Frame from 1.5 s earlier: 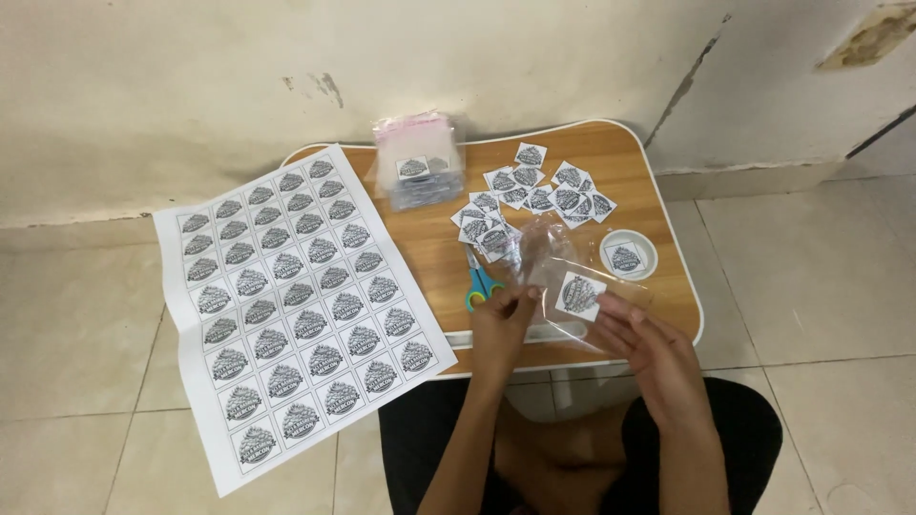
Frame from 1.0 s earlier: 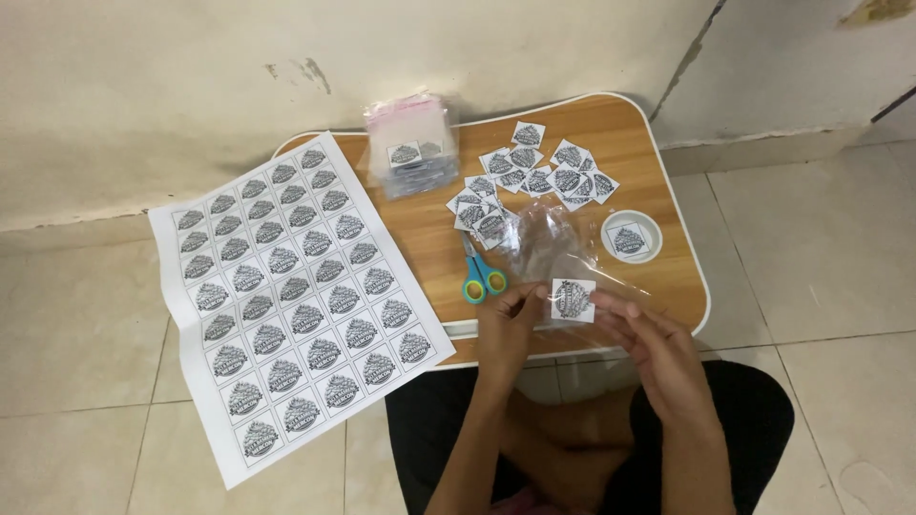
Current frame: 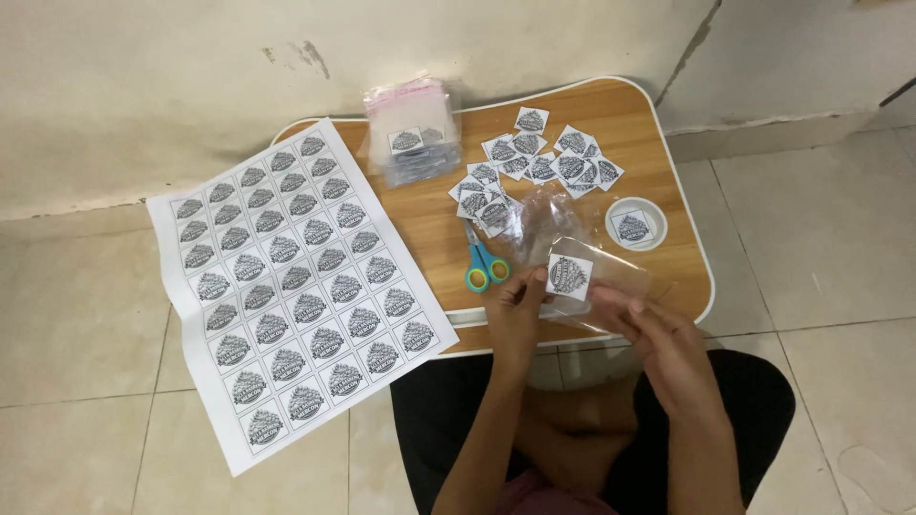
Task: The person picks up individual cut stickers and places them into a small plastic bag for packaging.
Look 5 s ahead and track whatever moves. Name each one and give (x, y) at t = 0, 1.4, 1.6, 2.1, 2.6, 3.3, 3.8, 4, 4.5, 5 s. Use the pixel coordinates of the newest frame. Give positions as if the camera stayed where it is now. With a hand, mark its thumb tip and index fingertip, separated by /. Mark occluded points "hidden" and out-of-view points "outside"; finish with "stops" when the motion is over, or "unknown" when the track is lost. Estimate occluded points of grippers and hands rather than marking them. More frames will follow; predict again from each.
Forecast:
clear plastic bag: (594, 288) (573, 263) (571, 249) (572, 266) (404, 121) (409, 114) (419, 111) stops
square printed sticker: (568, 276) (539, 263) (540, 265) (545, 308) (404, 154) (414, 132) (429, 132) stops
left hand: (544, 272)/(550, 268) (527, 268)/(526, 267) (531, 276)/(531, 275) (534, 292)/(535, 288) (383, 145)/(393, 151) (385, 115)/(358, 122) (555, 261)/(524, 213) (557, 272)/(535, 226) (555, 280)/(551, 250) (524, 227)/(508, 214)
right hand: (628, 294)/(601, 279) (674, 286)/(705, 262) (605, 308)/(610, 276) (586, 302)/(578, 300) (642, 253)/(633, 245) (626, 254)/(621, 244) (606, 251)/(612, 229) (623, 251)/(620, 233) stops

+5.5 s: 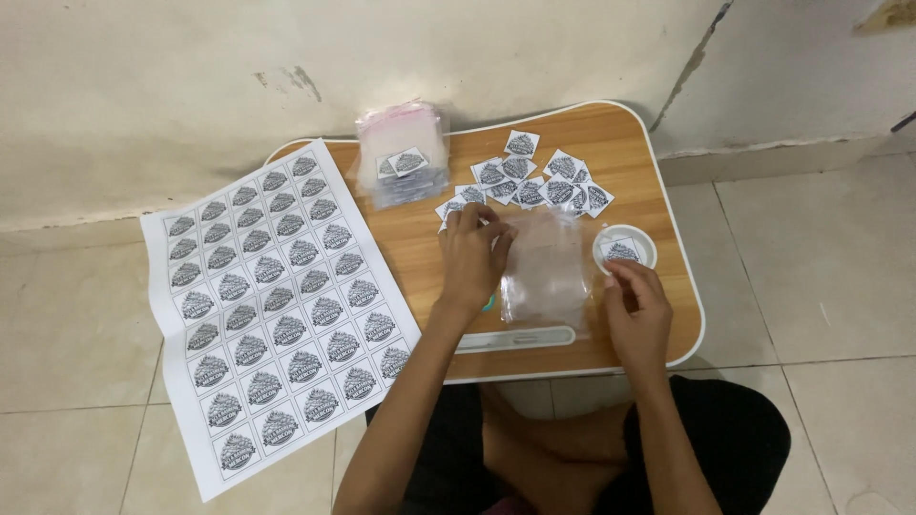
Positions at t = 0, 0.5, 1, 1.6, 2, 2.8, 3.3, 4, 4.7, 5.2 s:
clear plastic bag: (544, 269) (552, 266) (548, 265) (554, 269) (571, 280) (564, 278) (558, 280) (551, 277) (553, 281) (560, 280)
left hand: (513, 235)/(508, 236) (513, 236)/(517, 233) (524, 239)/(522, 240) (511, 241)/(519, 244) (548, 280)/(559, 264) (604, 335)/(577, 294) (576, 311)/(565, 293) (561, 317)/(552, 323) (535, 314)/(528, 322) (548, 307)/(544, 303)
right hand: (609, 281)/(603, 266) (606, 280)/(600, 265) (611, 280)/(605, 265) (615, 283)/(586, 268) (636, 299)/(612, 280) (619, 310)/(596, 302) (589, 304)/(567, 295) (569, 315)/(572, 309) (576, 327)/(596, 285) (571, 343)/(566, 304)

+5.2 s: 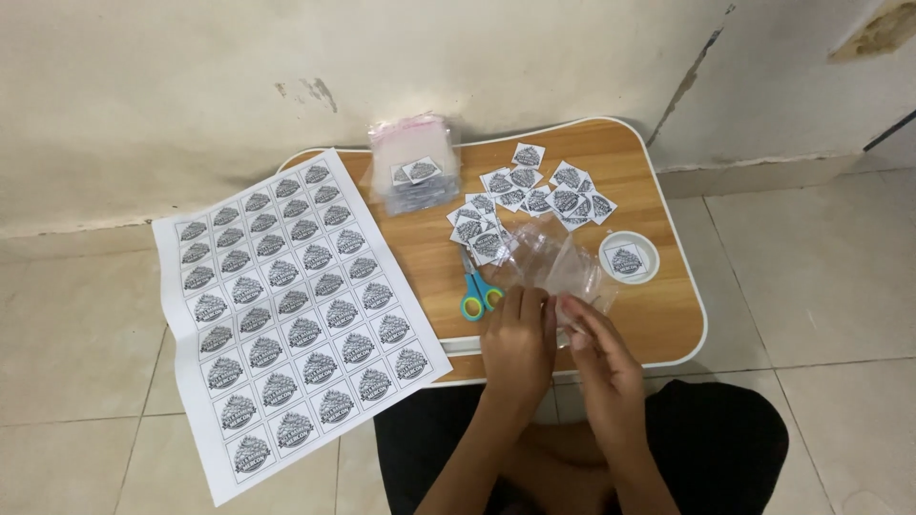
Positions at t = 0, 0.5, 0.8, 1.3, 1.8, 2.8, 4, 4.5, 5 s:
clear plastic bag: (564, 279) (564, 278) (561, 279) (565, 285) (570, 309) (573, 317) (546, 281) stops
left hand: (551, 306)/(547, 302) (564, 325)/(559, 305) (570, 329)/(567, 316) (584, 344)/(581, 328) (600, 359)/(598, 340) (522, 308)/(527, 309) (484, 250)/(480, 223) stops
right hand: (575, 339)/(568, 303) (603, 328)/(572, 310) (606, 322)/(562, 303) (614, 319)/(560, 293) (636, 320)/(576, 280) (657, 326)/(591, 284) (684, 281)/(647, 285) (581, 212)/(559, 186) (567, 204)/(553, 186)

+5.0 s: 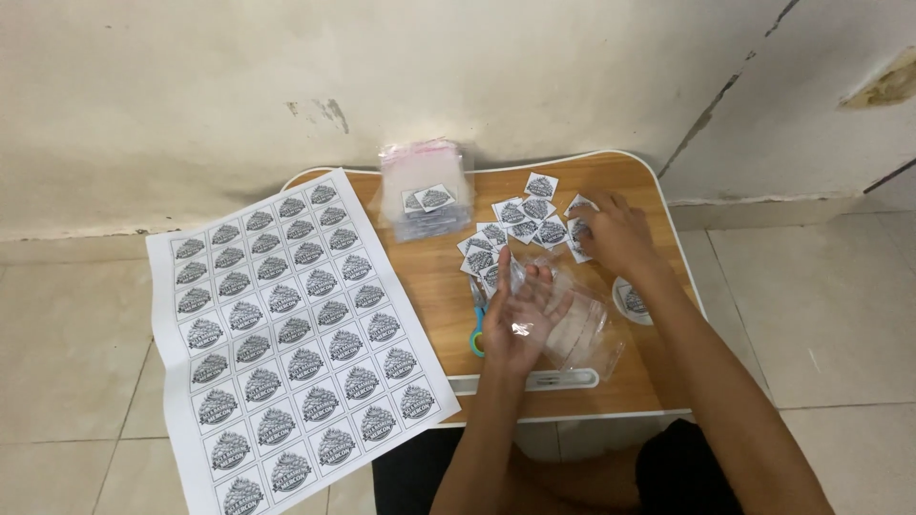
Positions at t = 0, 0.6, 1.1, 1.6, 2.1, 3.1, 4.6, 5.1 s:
square printed sticker: (582, 232) (613, 255) (617, 322) (583, 346) (561, 342) (550, 337) (553, 321) (553, 317)
left hand: (501, 278)/(503, 250) (500, 280)/(504, 253) (500, 279)/(504, 252) (506, 285)/(505, 250) (508, 285)/(507, 250) (507, 288)/(513, 259) (516, 287)/(549, 256) (525, 288)/(558, 255)
right hand: (585, 237)/(572, 218) (617, 251)/(627, 237) (631, 338)/(647, 312) (594, 369)/(602, 337) (609, 366)/(605, 341) (547, 404)/(568, 347) (609, 368)/(574, 340) (608, 360)/(581, 335)

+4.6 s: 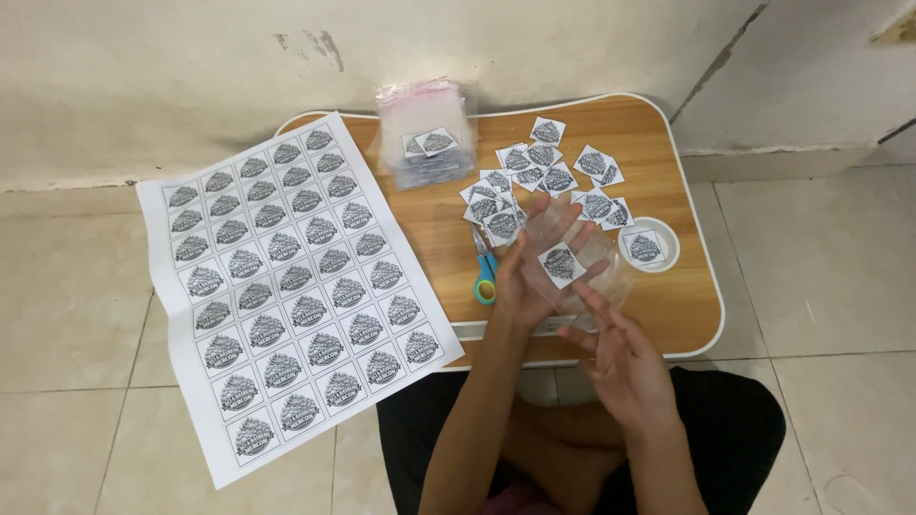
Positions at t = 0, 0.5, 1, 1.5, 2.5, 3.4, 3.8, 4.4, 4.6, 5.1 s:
clear plastic bag: (575, 265) (577, 271) (580, 264) (581, 266) (608, 282) (608, 276) (640, 257) (639, 290) (581, 265) (424, 111)
square printed sticker: (561, 265) (561, 260) (564, 249) (566, 247) (593, 263) (588, 260) (613, 282) (605, 329) (570, 303) (425, 130)
left hand: (522, 231)/(557, 199) (533, 232)/(567, 199) (545, 239)/(576, 207) (550, 215)/(589, 226) (580, 236)/(588, 227) (573, 256)/(574, 252) (595, 292)/(591, 284) (590, 315)/(592, 307) (551, 292)/(548, 287) (403, 122)/(400, 118)
right hand: (616, 313)/(580, 285) (616, 305)/(587, 281) (614, 300)/(582, 273) (614, 295)/(584, 268) (647, 315)/(608, 288) (693, 312)/(680, 276) (638, 318)/(643, 290) (612, 329)/(604, 320) (649, 307)/(647, 289) (658, 292)/(678, 264)

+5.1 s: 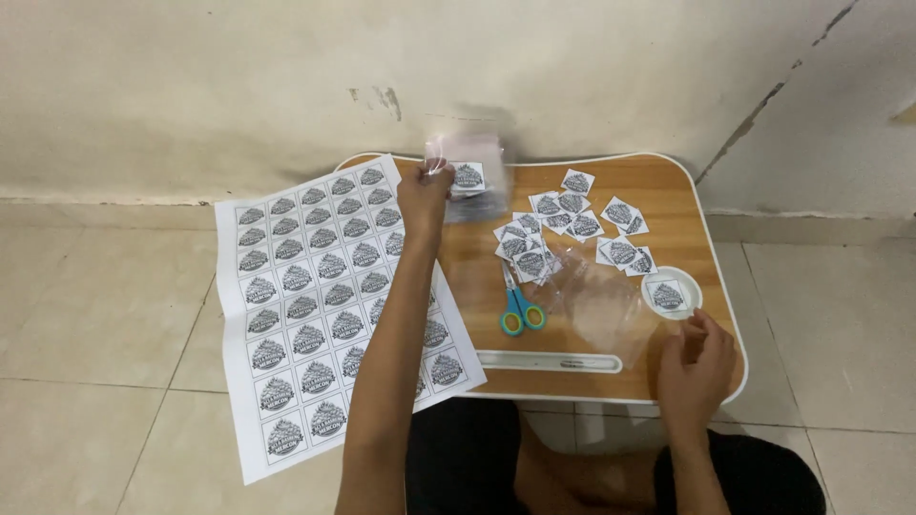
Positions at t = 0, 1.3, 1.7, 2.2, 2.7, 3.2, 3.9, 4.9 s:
square printed sticker: (467, 177) (491, 184) stops
left hand: (448, 169)/(445, 166) (612, 345)/(593, 295) (608, 335)/(592, 299) (604, 334)/(599, 325) (590, 317)/(572, 301) (594, 325)/(574, 297) (609, 332)/(573, 297) (607, 333)/(573, 297)
right hand: (677, 340)/(696, 314) (630, 330)/(664, 317) (640, 329)/(661, 317) (640, 328)/(665, 313) (644, 332)/(659, 327) (652, 320)/(664, 304) (649, 312)/(653, 312) (636, 313)/(645, 311)

